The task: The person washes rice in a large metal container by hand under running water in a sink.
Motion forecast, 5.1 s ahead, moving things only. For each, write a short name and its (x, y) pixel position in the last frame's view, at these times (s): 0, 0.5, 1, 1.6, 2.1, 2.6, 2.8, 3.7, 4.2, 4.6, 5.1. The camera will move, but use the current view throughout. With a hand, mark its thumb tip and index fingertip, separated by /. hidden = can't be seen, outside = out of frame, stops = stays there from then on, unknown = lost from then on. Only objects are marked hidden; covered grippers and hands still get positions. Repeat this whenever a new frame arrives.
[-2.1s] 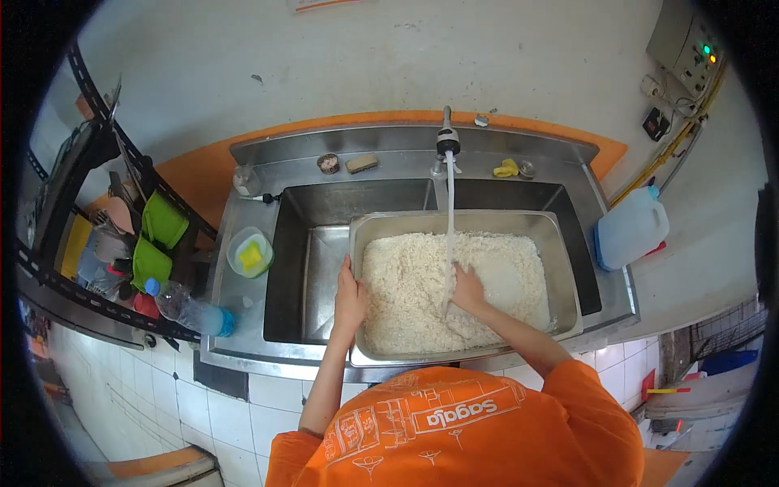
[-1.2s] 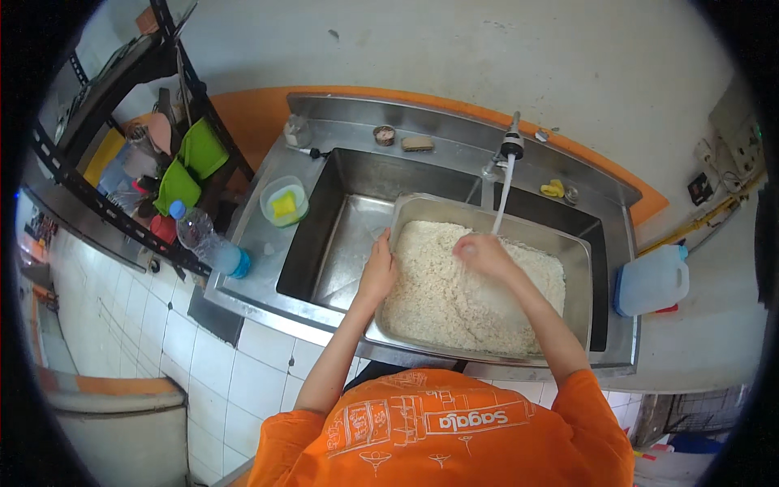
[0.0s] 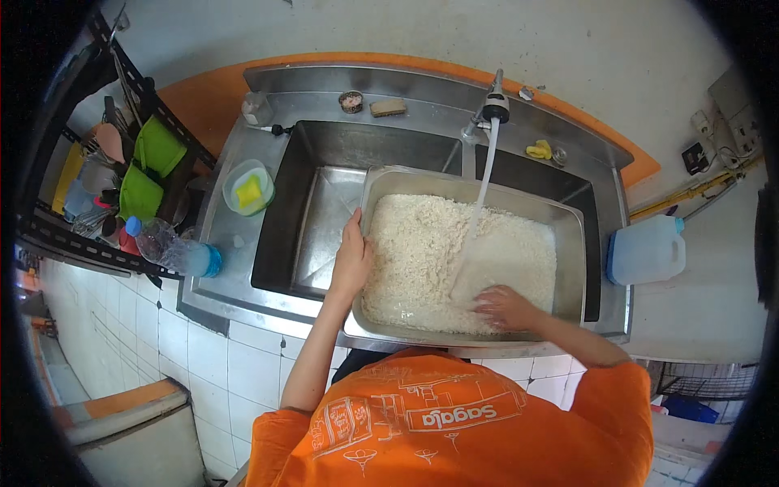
left hand: (366, 239)/(356, 211) (363, 240)/(353, 213) (362, 241)/(353, 212) (367, 237)/(359, 210) (366, 240)/(357, 211) (363, 237)/(355, 210) (360, 238)/(353, 212) (361, 244)/(352, 216) (363, 242)/(354, 215) (365, 251)/(365, 223) (364, 246)/(368, 223)
right hand: (489, 315)/(477, 304) (483, 315)/(474, 286) (487, 305)/(488, 280) (531, 258)/(527, 241) (520, 282)/(522, 279) (473, 253)/(479, 240) (474, 313)/(471, 283) (491, 287)/(495, 282) (448, 206)/(435, 213) (525, 210)/(527, 216) (454, 267)/(456, 258)

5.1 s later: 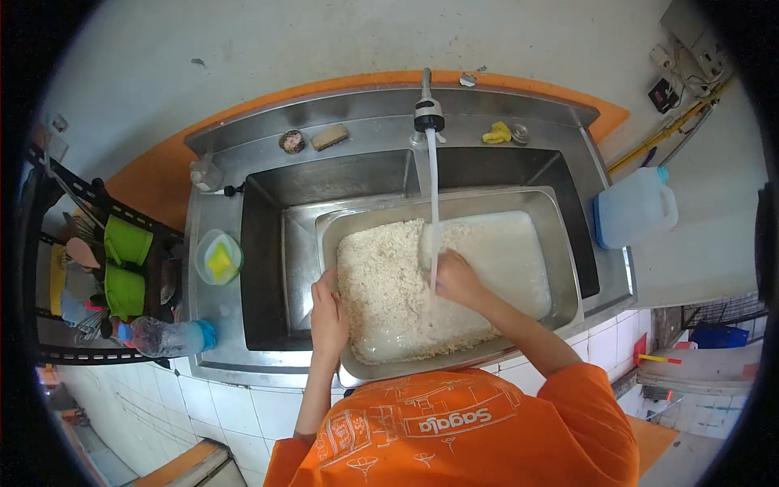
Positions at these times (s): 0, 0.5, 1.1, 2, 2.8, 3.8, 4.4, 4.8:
right hand: (434, 284)/(434, 274) (465, 257)/(472, 233) (467, 303)/(465, 273) (483, 271)/(481, 260) (464, 276)/(463, 250) (472, 277)/(474, 264) (459, 292)/(457, 274) (444, 258)/(447, 253)

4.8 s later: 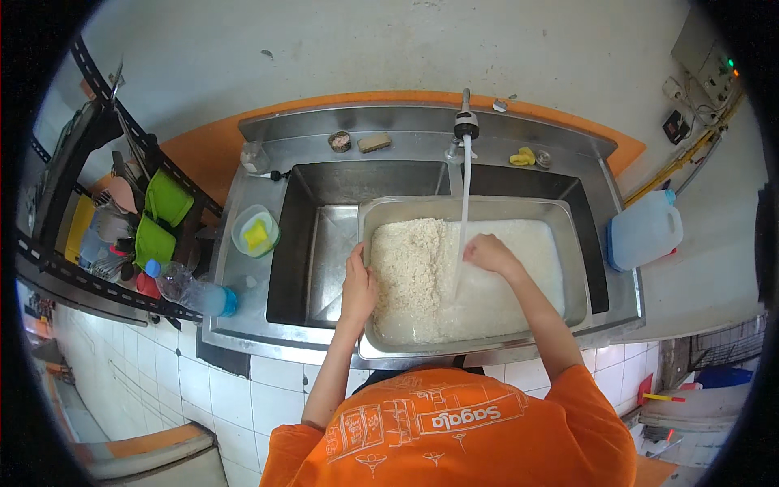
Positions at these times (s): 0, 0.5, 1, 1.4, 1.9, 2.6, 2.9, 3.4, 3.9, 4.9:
right hand: (469, 258)/(471, 255) (415, 236)/(416, 241) (386, 256)/(389, 251) (438, 290)/(439, 285) (472, 261)/(474, 243) (441, 277)/(437, 258) (456, 295)/(448, 272) (448, 233)/(450, 236) (403, 267)/(411, 267) (463, 284)/(452, 267)

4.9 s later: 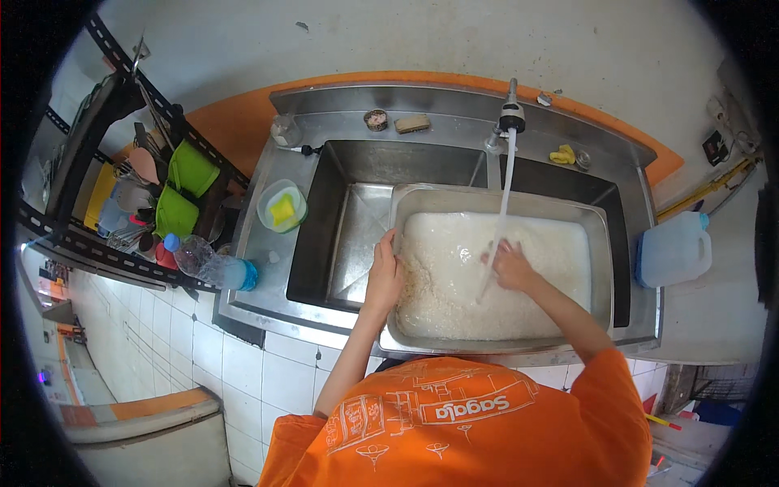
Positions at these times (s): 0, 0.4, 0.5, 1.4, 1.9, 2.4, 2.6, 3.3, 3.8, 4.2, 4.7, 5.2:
right hand: (489, 279)/(480, 260) (484, 298)/(483, 282) (489, 290)/(494, 277) (400, 263)/(401, 264) (457, 283)/(456, 281) (470, 301)/(456, 281) (463, 274)/(462, 258) (468, 259)/(471, 256) (467, 265)/(469, 259) (473, 276)/(472, 267) (397, 285)/(399, 283) (431, 298)/(419, 283)

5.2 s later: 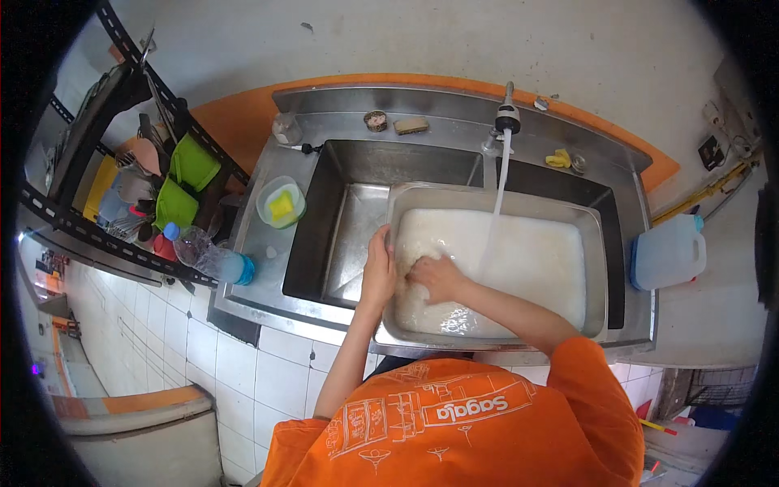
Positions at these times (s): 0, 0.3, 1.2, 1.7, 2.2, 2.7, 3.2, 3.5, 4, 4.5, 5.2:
right hand: (427, 296)/(415, 281) (434, 286)/(436, 273) (518, 279)/(519, 249) (532, 277)/(514, 290) (538, 259)/(540, 251) (468, 298)/(472, 270) (489, 287)/(499, 267) (519, 298)/(519, 285) (550, 228)/(548, 228) (473, 290)/(468, 264) (507, 312)/(504, 289)

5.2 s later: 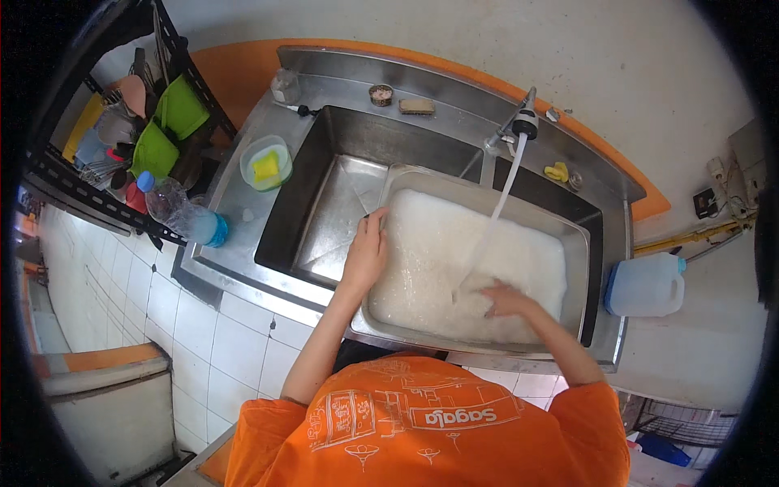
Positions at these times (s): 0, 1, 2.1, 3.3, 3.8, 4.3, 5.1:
large rectangular metal pan of rice: (472, 264) (465, 263) (479, 262) (476, 264) (468, 265) (464, 270) (489, 277)
swivel faucet spout with spray head: (526, 123) (526, 123) (526, 123) (526, 123) (526, 123) (491, 92) (469, 95)
left hand: (381, 233)/(382, 211) (385, 233)/(386, 210) (385, 232)/(389, 212) (384, 232)/(387, 211) (384, 232)/(387, 212) (388, 231)/(387, 210) (392, 225)/(387, 226)
right hand: (482, 313)/(481, 288) (444, 325)/(447, 319) (476, 283)/(488, 275) (487, 310)/(486, 300) (487, 201)/(484, 202) (488, 106)/(501, 108) (575, 324)/(574, 315)

